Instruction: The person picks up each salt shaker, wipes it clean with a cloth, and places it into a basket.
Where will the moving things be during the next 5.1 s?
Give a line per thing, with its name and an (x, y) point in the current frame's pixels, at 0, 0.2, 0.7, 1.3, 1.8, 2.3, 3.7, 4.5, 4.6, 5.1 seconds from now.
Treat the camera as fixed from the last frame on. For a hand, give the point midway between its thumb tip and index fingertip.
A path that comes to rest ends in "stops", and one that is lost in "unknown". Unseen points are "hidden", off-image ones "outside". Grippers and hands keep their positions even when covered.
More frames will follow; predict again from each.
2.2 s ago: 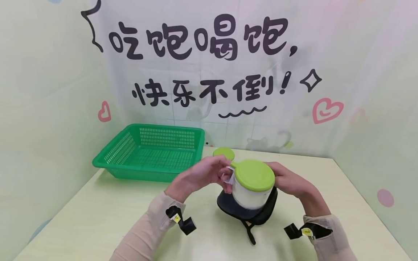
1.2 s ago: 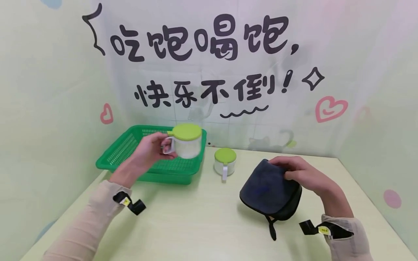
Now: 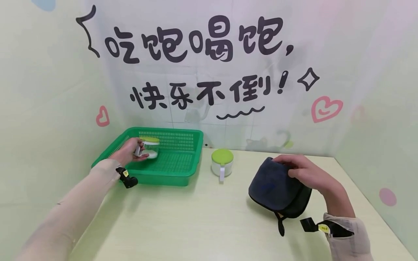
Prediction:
clear salt shaker with green lid: (222, 162) (222, 162) (222, 162) (222, 162) (222, 162) (222, 162) (222, 164) (232, 154) (234, 153) (240, 152)
dark navy cloth: (279, 188) (278, 188) (279, 188) (280, 188) (279, 188) (282, 189) (280, 190) (280, 186) (278, 186) (268, 193)
left hand: (137, 143) (138, 146) (143, 154) (142, 145) (195, 151) (212, 169) (217, 169) (221, 161) (223, 161) (231, 165)
right hand: (274, 167) (273, 167) (274, 167) (274, 167) (274, 167) (273, 167) (271, 167) (262, 158) (258, 159) (244, 169)

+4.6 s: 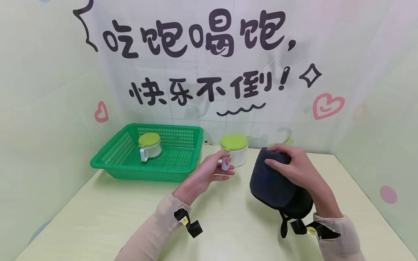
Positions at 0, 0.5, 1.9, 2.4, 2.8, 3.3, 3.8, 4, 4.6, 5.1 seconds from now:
dark navy cloth: (279, 184) (268, 191) (265, 195) (264, 199) (264, 198) (265, 195) (265, 199) (267, 195) (266, 197) (267, 190)
left hand: (222, 158) (231, 162) (229, 162) (227, 161) stops
right hand: (259, 157) (244, 166) (239, 171) (238, 175) (238, 173) (240, 170) (238, 174) (242, 170) (241, 172) (244, 167)

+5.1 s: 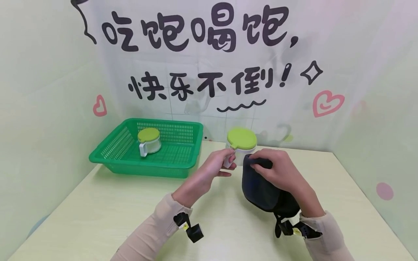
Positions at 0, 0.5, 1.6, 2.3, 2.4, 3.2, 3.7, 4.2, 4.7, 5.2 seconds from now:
dark navy cloth: (268, 186) (268, 193) (271, 193) (270, 186) (271, 187) (272, 186) (271, 194) (273, 187) (272, 195) (273, 188)

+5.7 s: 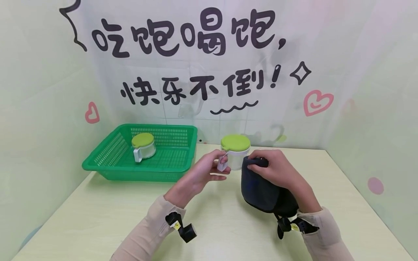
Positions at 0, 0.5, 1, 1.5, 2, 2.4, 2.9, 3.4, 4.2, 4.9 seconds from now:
clear salt shaker with green lid: (235, 152) (235, 151) (236, 151) (236, 151) (236, 152) (238, 153) (237, 154) (238, 154) (247, 168) (242, 162)
dark navy cloth: (266, 188) (268, 191) (266, 186) (268, 193) (268, 186) (271, 182) (272, 181) (273, 184) (277, 184) (275, 180)
right hand: (242, 164) (241, 168) (242, 163) (242, 171) (244, 163) (250, 158) (249, 156) (248, 160) (254, 155) (257, 151)

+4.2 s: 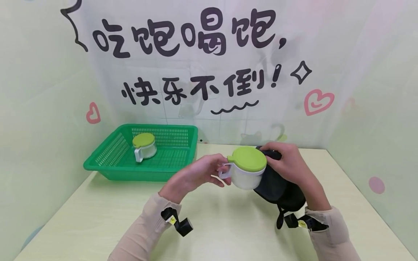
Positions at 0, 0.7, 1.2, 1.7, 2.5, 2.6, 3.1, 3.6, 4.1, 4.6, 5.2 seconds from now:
clear salt shaker with green lid: (248, 167) (243, 161) (250, 180) (256, 195) (240, 155) (237, 151) (229, 145) (205, 133) (177, 135) (169, 142) (170, 144)
dark navy cloth: (278, 183) (276, 180) (278, 192) (281, 199) (269, 182) (270, 180) (258, 189) (263, 184) (266, 179) (269, 177) (270, 177)
left hand: (217, 165) (214, 162) (222, 172) (222, 181) (211, 155) (211, 154) (212, 151) (187, 142) (164, 138) (159, 141) (162, 146)
right hand: (255, 154) (257, 151) (250, 161) (243, 174) (253, 153) (253, 153) (243, 163) (251, 157) (257, 153) (259, 151) (261, 150)

